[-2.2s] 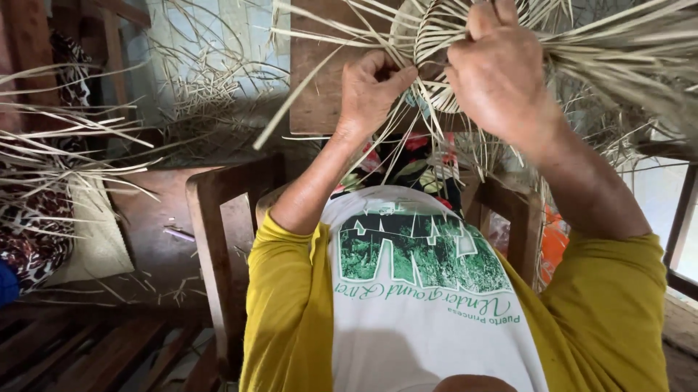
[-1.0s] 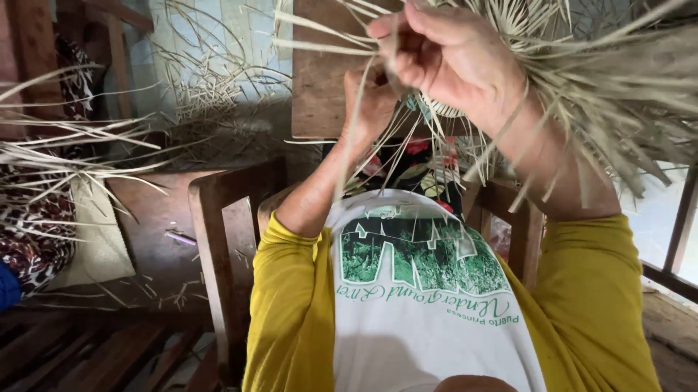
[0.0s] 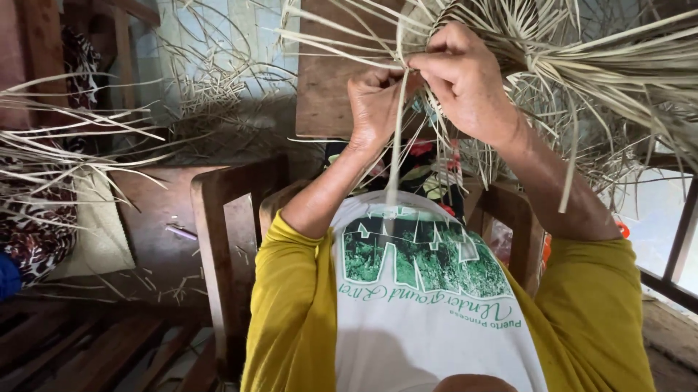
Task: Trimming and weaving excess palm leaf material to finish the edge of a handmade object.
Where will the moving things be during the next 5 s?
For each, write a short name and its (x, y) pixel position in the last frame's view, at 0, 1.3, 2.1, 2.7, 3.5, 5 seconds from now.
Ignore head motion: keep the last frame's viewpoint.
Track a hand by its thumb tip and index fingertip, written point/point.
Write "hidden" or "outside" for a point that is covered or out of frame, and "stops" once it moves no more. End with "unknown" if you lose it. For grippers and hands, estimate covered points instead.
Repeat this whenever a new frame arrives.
left hand: (417, 75)/(414, 64) (412, 82)/(401, 92) (413, 83)/(415, 78) (416, 72)/(402, 86) (415, 73)/(415, 72) (415, 68)/(413, 75)
right hand: (415, 70)/(411, 59) (407, 99)/(439, 67) (411, 86)/(418, 63) (400, 67)/(430, 74) (409, 58)/(419, 62) (404, 28)/(411, 41)

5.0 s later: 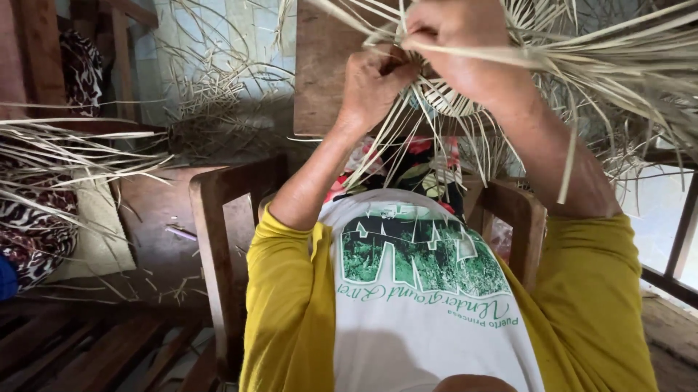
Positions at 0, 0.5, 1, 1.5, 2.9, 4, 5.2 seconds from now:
left hand: (412, 67)/(410, 75) (412, 66)/(408, 76) (420, 64)/(409, 77) (420, 68)/(409, 78) (419, 60)/(403, 77) (409, 47)/(408, 60) (401, 93)/(400, 101)
right hand: (401, 28)/(407, 41) (417, 42)/(425, 55) (430, 78)/(432, 65) (472, 33)/(482, 50) (441, 80)/(459, 77) (421, 83)/(424, 69) (422, 89)/(408, 59)

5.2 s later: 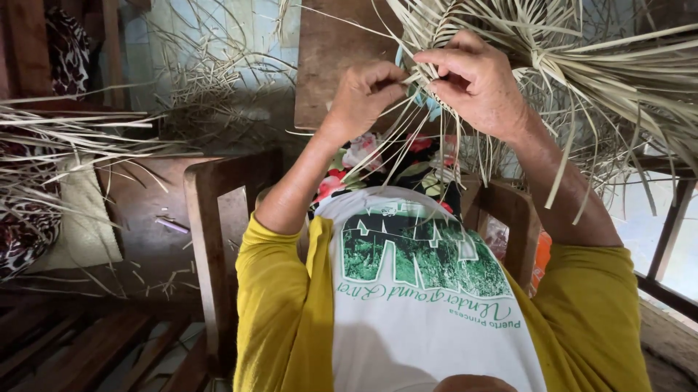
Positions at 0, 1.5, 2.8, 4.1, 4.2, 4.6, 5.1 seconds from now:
left hand: (409, 90)/(408, 97) (414, 77)/(410, 77) (420, 70)/(415, 85) (427, 52)/(411, 67) (426, 54)/(405, 70) (422, 76)/(406, 48) (421, 73)/(407, 46)
right hand: (430, 86)/(418, 55) (427, 86)/(417, 59) (423, 89)/(436, 94) (548, 13)/(523, 1) (557, 18)/(512, 32) (540, 45)/(500, 50) (536, 44)/(507, 53)

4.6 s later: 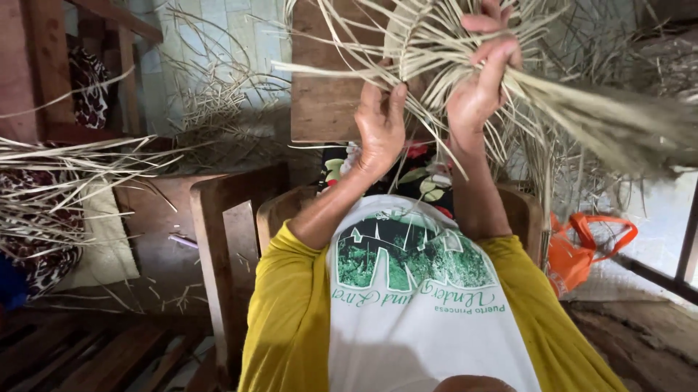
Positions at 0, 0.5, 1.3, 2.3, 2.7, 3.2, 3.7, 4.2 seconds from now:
woven palm leaf basket with long loose strands: (453, 48) (452, 54) (452, 55) (453, 63) (453, 64) (455, 62) stops
left hand: (402, 87)/(385, 61) (401, 84)/(386, 59) (401, 86)/(395, 95) (393, 75)/(364, 101) (393, 94)/(394, 102) (395, 93)/(396, 89) stops
right hand: (507, 50)/(471, 57) (505, 49)/(479, 59) (402, 78)/(405, 70) (379, 151)/(383, 145) (426, 97)/(425, 102) (414, 98)/(420, 97) (403, 76)/(395, 83) (392, 77)/(385, 74)

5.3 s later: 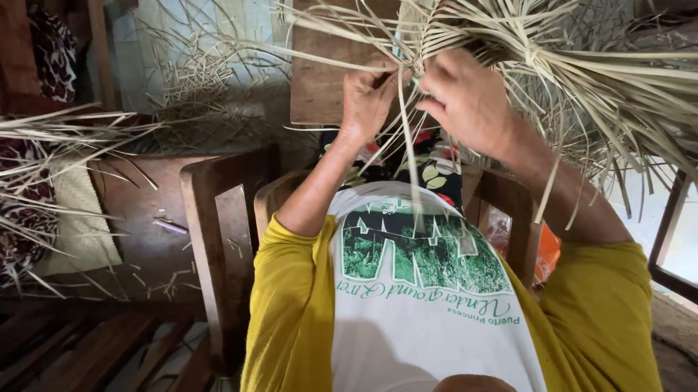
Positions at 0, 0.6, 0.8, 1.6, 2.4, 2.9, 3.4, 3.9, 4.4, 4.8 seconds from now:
left hand: (406, 72)/(411, 68) (417, 84)/(411, 79) (417, 82)/(417, 74) (418, 84)/(418, 81) (398, 80)/(404, 77) (401, 76)/(400, 85) (409, 75)/(406, 84) (411, 73)/(401, 85) (409, 69)/(413, 61) (400, 68)/(403, 75)
right hand: (412, 103)/(430, 89) (421, 93)/(431, 90) (423, 99)/(430, 93) (415, 105)/(410, 99) (430, 69)/(415, 51) (397, 52)/(400, 57) (403, 64)/(412, 66) (406, 65)/(432, 74) (403, 57)/(418, 57) (411, 63)/(423, 66)

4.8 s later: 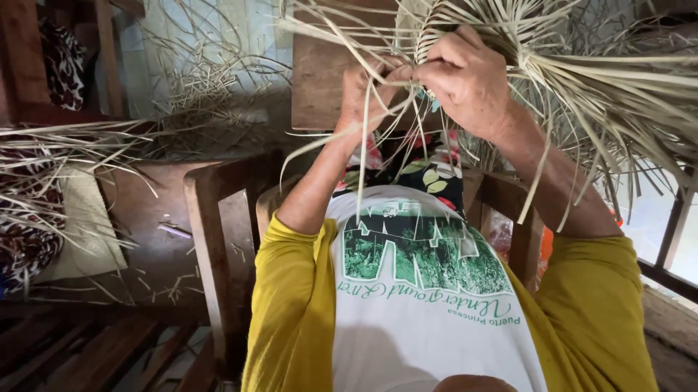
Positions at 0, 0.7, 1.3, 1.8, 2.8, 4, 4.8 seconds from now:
left hand: (399, 73)/(402, 79) (384, 71)/(375, 81) (387, 67)/(392, 55) (407, 61)/(410, 59) (408, 73)/(408, 69) (407, 56)/(408, 59) (414, 36)/(405, 26)
right hand: (410, 67)/(421, 71) (394, 41)/(409, 50) (417, 35)/(409, 46) (416, 85)/(442, 95) (393, 43)/(405, 44) (428, 66)/(400, 59) (449, 126)/(440, 139)

